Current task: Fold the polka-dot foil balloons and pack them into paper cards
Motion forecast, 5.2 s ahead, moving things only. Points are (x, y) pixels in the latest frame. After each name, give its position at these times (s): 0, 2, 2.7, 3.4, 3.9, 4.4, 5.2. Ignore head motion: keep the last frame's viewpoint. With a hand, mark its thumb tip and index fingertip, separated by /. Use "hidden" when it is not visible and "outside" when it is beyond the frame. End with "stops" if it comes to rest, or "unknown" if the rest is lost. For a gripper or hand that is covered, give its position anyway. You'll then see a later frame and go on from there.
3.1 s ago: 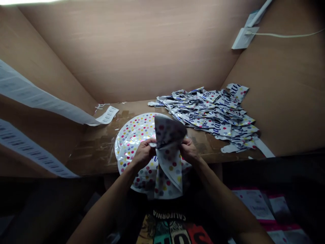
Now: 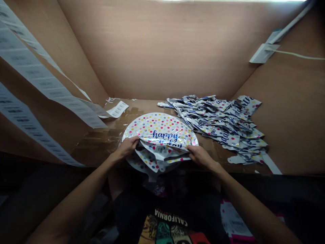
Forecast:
polka-dot foil balloon: (160, 141) (167, 146) (167, 143) (180, 138) (180, 136) (173, 136) (157, 135)
polka-dot foil balloon: (160, 156) (168, 151) (170, 151) (179, 146) (191, 150) (173, 149) (184, 152)
right hand: (191, 154)/(186, 152) (183, 130)/(190, 136) (200, 142)/(202, 149) (205, 145)/(208, 138) (178, 162)/(173, 155) (179, 164)/(172, 158) (166, 155)/(177, 141)

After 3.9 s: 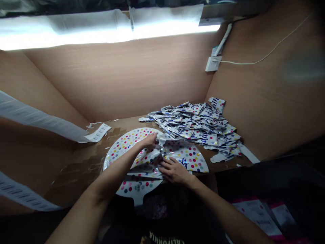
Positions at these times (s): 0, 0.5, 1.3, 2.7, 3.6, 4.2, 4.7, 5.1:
polka-dot foil balloon: (161, 149) (152, 151) (130, 155) (146, 165) (157, 165) (157, 179) (158, 188) (159, 184)
polka-dot foil balloon: (172, 161) (154, 165) (159, 167) (172, 159) stops
right hand: (163, 177)/(158, 171) (164, 179)/(157, 173) (147, 174)/(151, 157) (169, 174)/(170, 176) (174, 160)/(177, 162) (161, 168)/(159, 167) unknown

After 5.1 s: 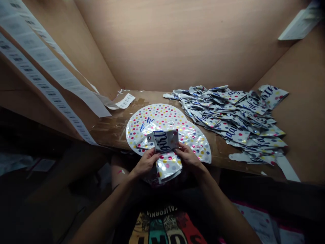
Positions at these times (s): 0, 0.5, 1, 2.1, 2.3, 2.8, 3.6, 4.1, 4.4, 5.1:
polka-dot foil balloon: (184, 139) (184, 139) (172, 139) (172, 137) (171, 137) (176, 128) (167, 138) (168, 140) (171, 153) (170, 150)
left hand: (162, 155)/(163, 154) (162, 142)/(157, 149) (153, 139)/(156, 138) (144, 135)/(143, 135) (150, 130)/(147, 126) (162, 124)/(162, 125) (153, 137)/(152, 134) (169, 135)/(169, 133) (164, 142)/(165, 140) (162, 150)/(165, 147)
right hand: (173, 151)/(170, 146) (166, 143)/(164, 143) unknown

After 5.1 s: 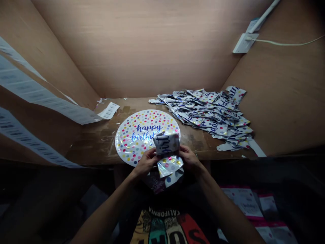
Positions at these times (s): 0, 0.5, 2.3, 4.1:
polka-dot foil balloon: (147, 138) (147, 138) (148, 138) (152, 124)
left hand: (162, 156)/(163, 152) (166, 150)/(160, 157) (140, 165)/(140, 168) (134, 128)/(134, 122)

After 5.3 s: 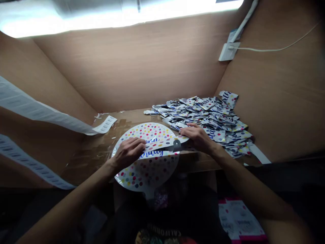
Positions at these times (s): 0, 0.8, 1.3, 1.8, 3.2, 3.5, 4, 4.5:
polka-dot foil balloon: (162, 144) (164, 158) (165, 170) (161, 170) hidden hidden hidden hidden
polka-dot foil balloon: (146, 161) (146, 161) (146, 161) (146, 161) (145, 153) (143, 151) (139, 153) (138, 158)
left hand: (143, 150)/(144, 152) (163, 157)/(160, 152) (158, 160)/(156, 162) (159, 171)/(160, 171) (144, 169)/(141, 173) (142, 168)/(141, 168) (132, 170)/(138, 166) (126, 183)/(134, 176)
right hand: (184, 138)/(178, 135) (181, 156)/(184, 157) (170, 157)/(168, 155) (170, 156)/(167, 151) (172, 153)/(171, 147) (160, 167)/(157, 169) (156, 166)/(164, 165) (155, 149)/(165, 151)

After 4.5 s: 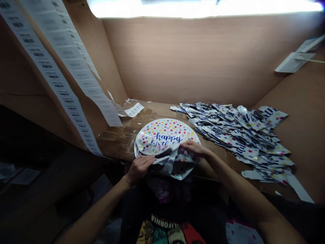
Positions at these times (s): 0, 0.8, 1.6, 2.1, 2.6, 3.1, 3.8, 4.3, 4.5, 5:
polka-dot foil balloon: (167, 146) (171, 135) (184, 154) (192, 149) (183, 160) (184, 155) (193, 178) (186, 166) (185, 178) (186, 172)
left hand: (149, 165)/(157, 162) (154, 137)/(154, 130) (169, 137)/(162, 132) (178, 138)/(176, 139) (162, 162)/(163, 164) (182, 153)/(180, 148) (184, 152)/(185, 151) (183, 167)/(181, 163) (179, 165)/(179, 166) (180, 162)/(174, 170)
right hand: (182, 143)/(190, 148) (192, 143)/(193, 147) (219, 158)/(222, 162) (206, 145)/(208, 131) (204, 169)/(199, 169) (207, 160)/(207, 162) (197, 156)/(200, 159) (193, 164)/(188, 157) (195, 166)/(193, 164) (188, 161)/(187, 164)

